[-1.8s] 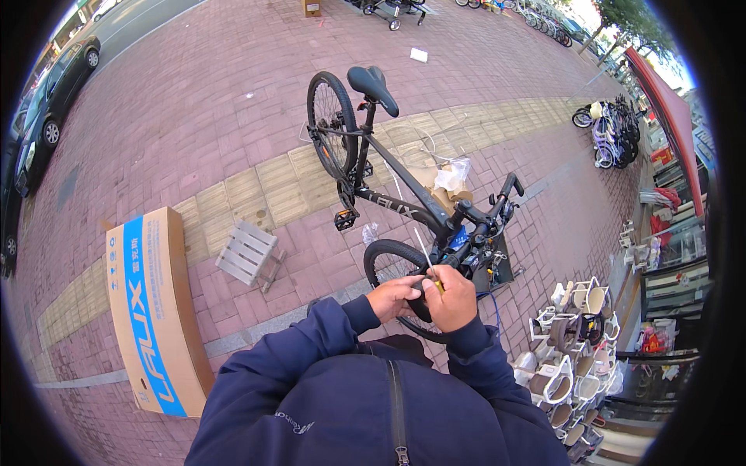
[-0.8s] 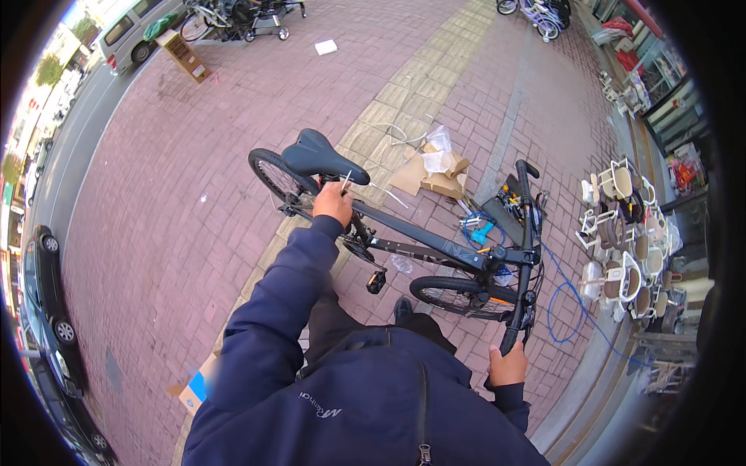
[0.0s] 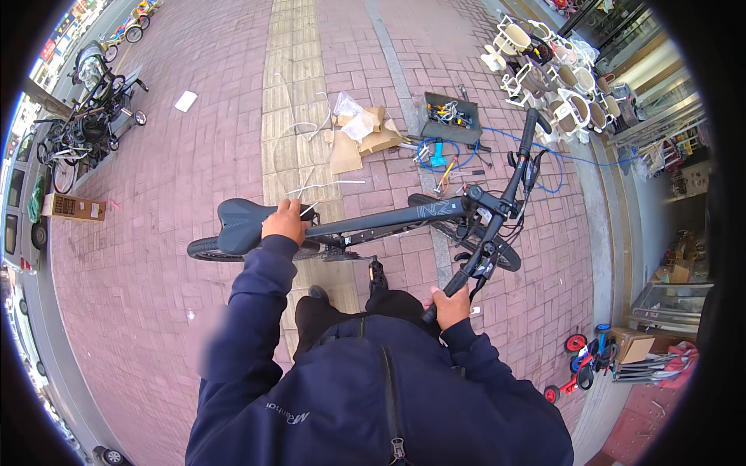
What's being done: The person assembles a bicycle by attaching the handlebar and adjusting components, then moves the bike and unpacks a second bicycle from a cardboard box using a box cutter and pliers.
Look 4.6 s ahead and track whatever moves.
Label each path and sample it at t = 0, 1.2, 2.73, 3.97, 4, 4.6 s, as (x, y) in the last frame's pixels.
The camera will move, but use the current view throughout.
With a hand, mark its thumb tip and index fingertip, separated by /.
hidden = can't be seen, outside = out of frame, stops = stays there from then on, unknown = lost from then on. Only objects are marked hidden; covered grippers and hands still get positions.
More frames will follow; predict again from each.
black mountain bike: (375, 226) (215, 237) (178, 97) (179, 17) (179, 16) (177, 6)
left hand: (305, 226)/(296, 211) (180, 305)/(162, 289) (159, 170)/(148, 174) (175, 19)/(168, 24) (178, 17)/(171, 22) (176, 8)/(172, 13)
right hand: (435, 290)/(447, 286) (305, 227)/(323, 216) (230, 22)/(232, 23) outside outside outside

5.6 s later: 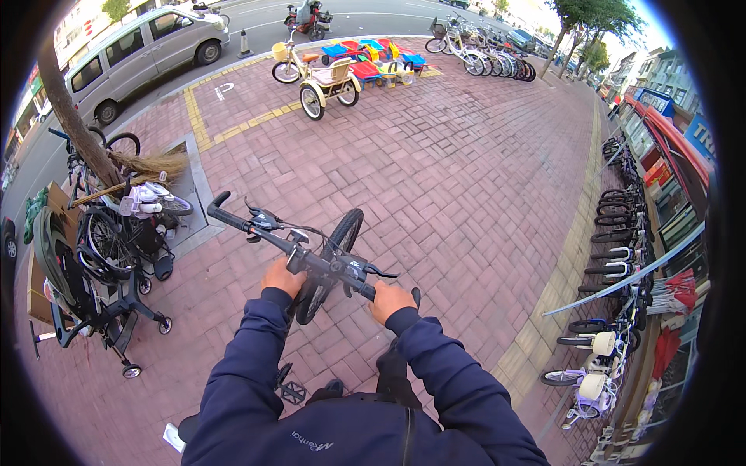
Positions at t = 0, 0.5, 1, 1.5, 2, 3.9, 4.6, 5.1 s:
black mountain bike: (297, 294) (340, 215) (374, 142) (397, 111) (409, 93) (435, 74) (423, 67) (406, 77)
yellow-handled screwdriver: hidden hidden hidden hidden hidden hidden (392, 85) (432, 154)
left hand: (303, 273)/(290, 266) (340, 196)/(329, 194) (373, 130)/(364, 130) (394, 102)/(386, 101) (407, 87)/(400, 85) (400, 83)/(403, 90) (387, 77)/(388, 84) (437, 149)/(435, 156)
right hand: (370, 303)/(381, 294) (406, 207)/(406, 206) (426, 140)/(427, 137) (437, 115)/(436, 115) (443, 99)/(443, 98) (464, 81)/(466, 80) (466, 71)/(465, 68) (453, 57)/(450, 53)

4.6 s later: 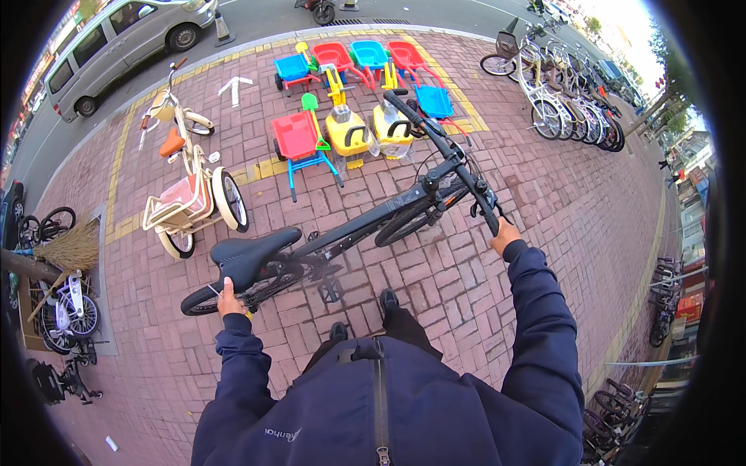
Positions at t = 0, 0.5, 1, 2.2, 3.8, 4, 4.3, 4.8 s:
black mountain bike: (356, 230) (336, 212) (338, 208) (243, 273) hidden hidden hidden hidden
yellow-handled screwdriver: (233, 303) (307, 395) (352, 407) hidden hidden outside hidden hidden
left hand: (227, 279)/(235, 288) (321, 389)/(318, 392) (357, 397)/(362, 398) (342, 423)/(350, 421) outside outside unknown
right hand: (492, 240)/(497, 225) (489, 163)/(488, 146) (483, 131)/(485, 121) (257, 274)/(258, 263) (115, 459)/(116, 456) outside unknown

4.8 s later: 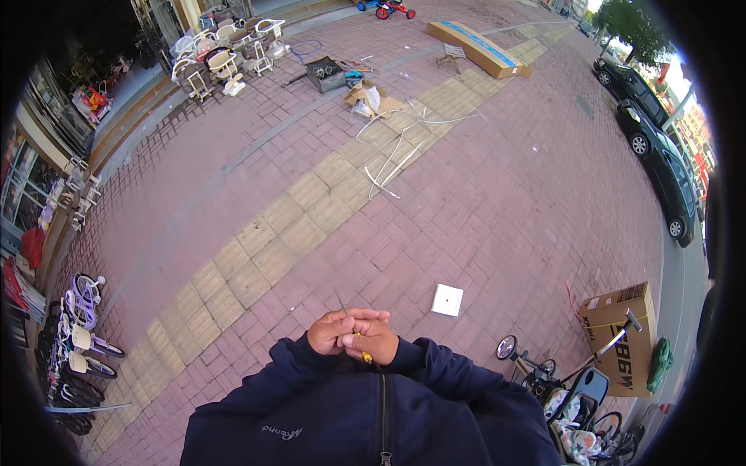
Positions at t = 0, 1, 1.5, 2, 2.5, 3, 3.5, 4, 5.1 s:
yellow-handled screwdriver: (356, 336) (386, 86) (378, 67) (362, 89) (342, 106) (346, 113) (352, 111) (367, 85) hidden
small torn cardboard box with packing scraps: (369, 101) (369, 101) (369, 101) (369, 101) (369, 101) (372, 101) (371, 95) (390, 71) (458, 120)
translucent white plastic bag: (372, 98) (372, 98) (372, 98) (372, 98) (372, 98) (385, 97) (389, 91) (382, 76) (393, 92)
white packing straps: (420, 118) (420, 118) (420, 118) (420, 118) (420, 118) (414, 107) (404, 96) (424, 81) (427, 134)
left hand: (349, 314)/(377, 318) (386, 77)/(392, 85) (381, 65)/(383, 71) (364, 89)/(361, 91) (347, 110)/(334, 101) (354, 113)/(345, 114) (360, 110)/(351, 114) (373, 84)/(367, 87) (383, 110)/(383, 112)
right hand: (345, 336)/(344, 343) (388, 91)/(376, 95) (401, 92)/(400, 99) (394, 119)/(394, 125) (418, 140)/(423, 151) (397, 129)/(398, 132) (387, 119)/(388, 123) (410, 105)/(410, 110) (483, 131)/(483, 135)

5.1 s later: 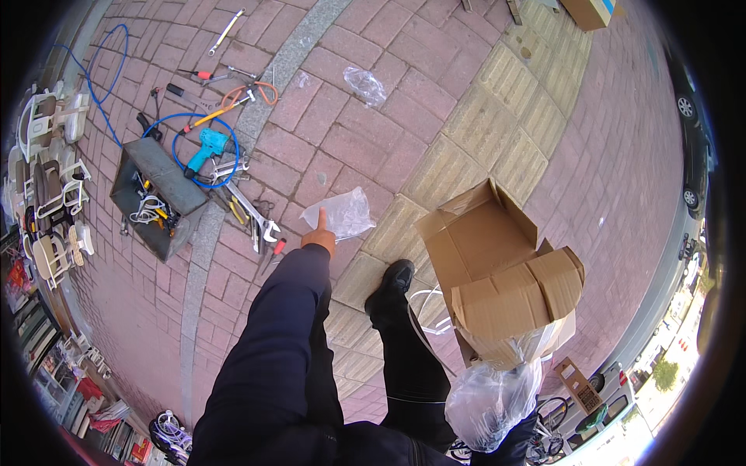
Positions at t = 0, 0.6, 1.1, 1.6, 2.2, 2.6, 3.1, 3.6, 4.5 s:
yellow-handled screwdriver: hidden hidden (647, 229) hidden hidden outside outside (603, 0) hidden
small torn cardboard box with packing scraps: (501, 280) (529, 255) hidden hidden hidden hidden hidden (663, 74) hidden
translucent white plastic bag: (342, 214) (522, 192) (693, 290) hidden hidden hidden hidden hidden hidden
white packing straps: (429, 315) (390, 396) hidden hidden hidden hidden hidden (642, 35) hidden
large LAUX bicycle carton: (591, 12) (591, 12) (591, 12) (591, 12) (591, 12) (591, 12) (591, 12) outside hidden
left hand: (330, 250)/(329, 236) (423, 302)/(426, 262) (656, 247)/(630, 222) unknown
right hand: (521, 361)/(519, 356) (532, 341)/(530, 331) (672, 273)/(666, 250) unknown

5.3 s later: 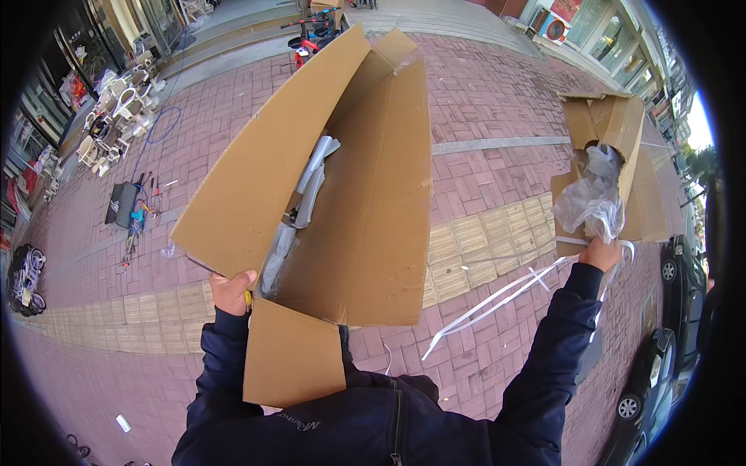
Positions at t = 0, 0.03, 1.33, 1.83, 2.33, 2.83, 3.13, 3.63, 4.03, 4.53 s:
yellow-handled screwdriver: (247, 297) (246, 296) (220, 277) (225, 261) (223, 404) (306, 459) (402, 460) (408, 459) (416, 461) outside
small torn cardboard box with packing scraps: (608, 169) (614, 149) (293, 267) (293, 267) (293, 267) hidden hidden hidden hidden hidden
translucent white plastic bag: (586, 204) (593, 183) (281, 295) (281, 295) (281, 295) hidden hidden hidden hidden hidden
white packing straps: (530, 277) (523, 275) (303, 239) (303, 239) (303, 239) (303, 239) hidden hidden hidden hidden
large LAUX bicycle carton: (321, 210) (320, 209) (317, 210) (317, 201) (322, 284) (297, 270) (274, 321) (260, 363) (243, 425) outside
left hand: (248, 276)/(246, 257) (245, 273)/(244, 254) (241, 266)/(238, 250) (249, 249)/(245, 236) (258, 385)/(247, 372) (306, 444)/(304, 446) (395, 449)/(396, 448) (402, 452)/(404, 449) (416, 452)/(420, 450) outside
right hand: (600, 233)/(598, 229) (607, 211)/(606, 211) (345, 240)/(325, 235) (420, 200)/(413, 200) (439, 255)/(416, 212) (346, 282)/(343, 280) (300, 335)/(295, 330) (269, 376)/(261, 375) (248, 462)/(238, 457) outside

